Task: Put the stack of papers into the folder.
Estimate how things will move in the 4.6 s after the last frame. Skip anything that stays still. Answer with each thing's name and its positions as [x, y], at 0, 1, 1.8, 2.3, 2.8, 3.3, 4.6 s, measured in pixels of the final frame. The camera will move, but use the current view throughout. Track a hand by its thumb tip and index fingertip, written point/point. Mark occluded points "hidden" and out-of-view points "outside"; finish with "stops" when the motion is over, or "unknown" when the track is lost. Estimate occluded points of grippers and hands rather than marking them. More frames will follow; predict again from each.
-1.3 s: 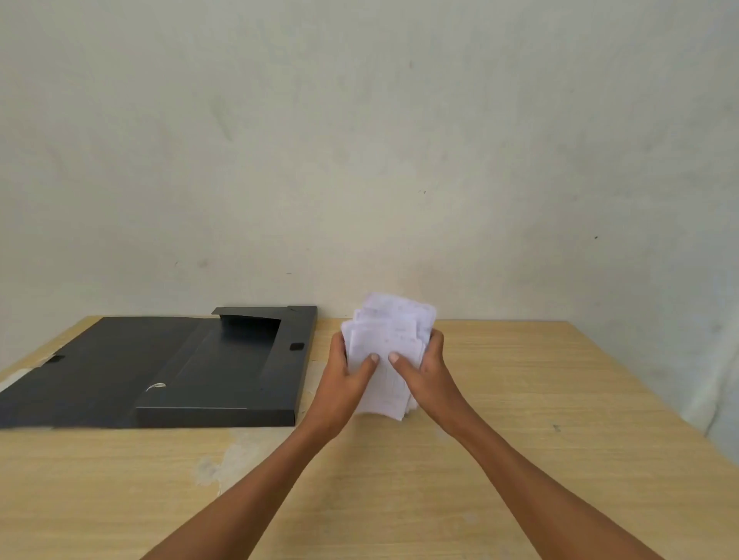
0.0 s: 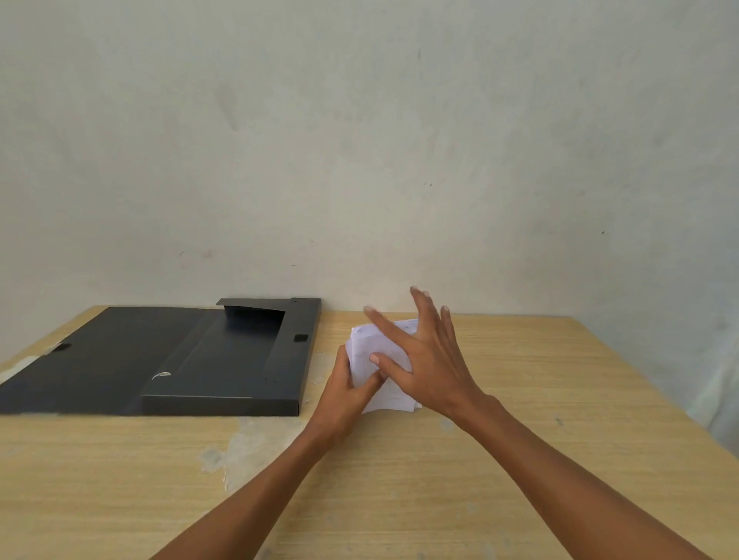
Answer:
stack of white papers: [381, 364] [390, 363] [390, 361] [397, 368] [391, 370] [396, 381] [393, 379]
left hand: [387, 364]/[365, 331] [390, 355]/[368, 331] [378, 346]/[365, 334] [392, 339]/[385, 311] [372, 357]/[367, 343] [382, 377]/[373, 352] [376, 370]/[358, 349]
right hand: [375, 351]/[375, 302] [402, 353]/[405, 310] [404, 348]/[402, 342] [408, 357]/[399, 349] [412, 356]/[409, 358] [413, 357]/[405, 352] [414, 379]/[417, 359]

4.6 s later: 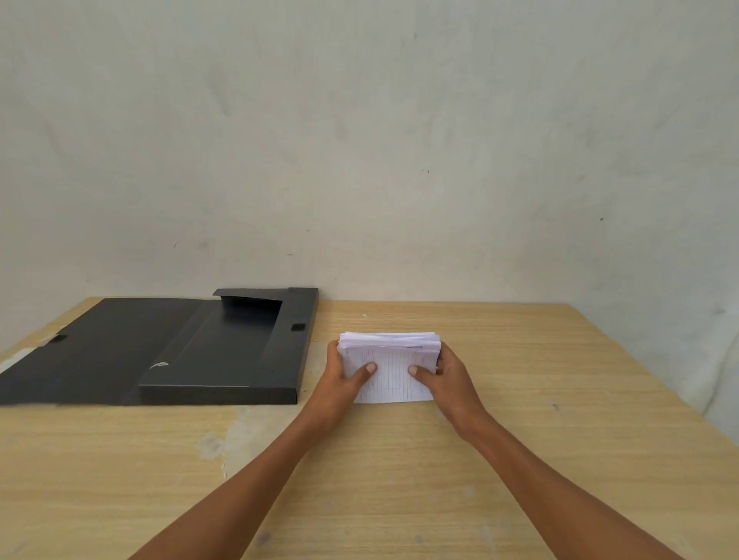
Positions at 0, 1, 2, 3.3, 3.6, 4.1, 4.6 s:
stack of white papers: [390, 367] [393, 361] [248, 325] [252, 333] stops
black box folder: [181, 349] [181, 349] [181, 349] [181, 349] [178, 346] [155, 342] [177, 339]
left hand: [373, 358]/[355, 338] [374, 361]/[378, 328] [220, 311]/[224, 310] [125, 340]/[120, 342] [50, 365]/[15, 382] outside [139, 254]/[167, 260]
right hand: [411, 367]/[414, 347] [401, 341]/[398, 334] [281, 325]/[296, 311] [214, 356]/[233, 331] [193, 363]/[225, 342] [198, 366]/[223, 341] [260, 314]/[262, 308]

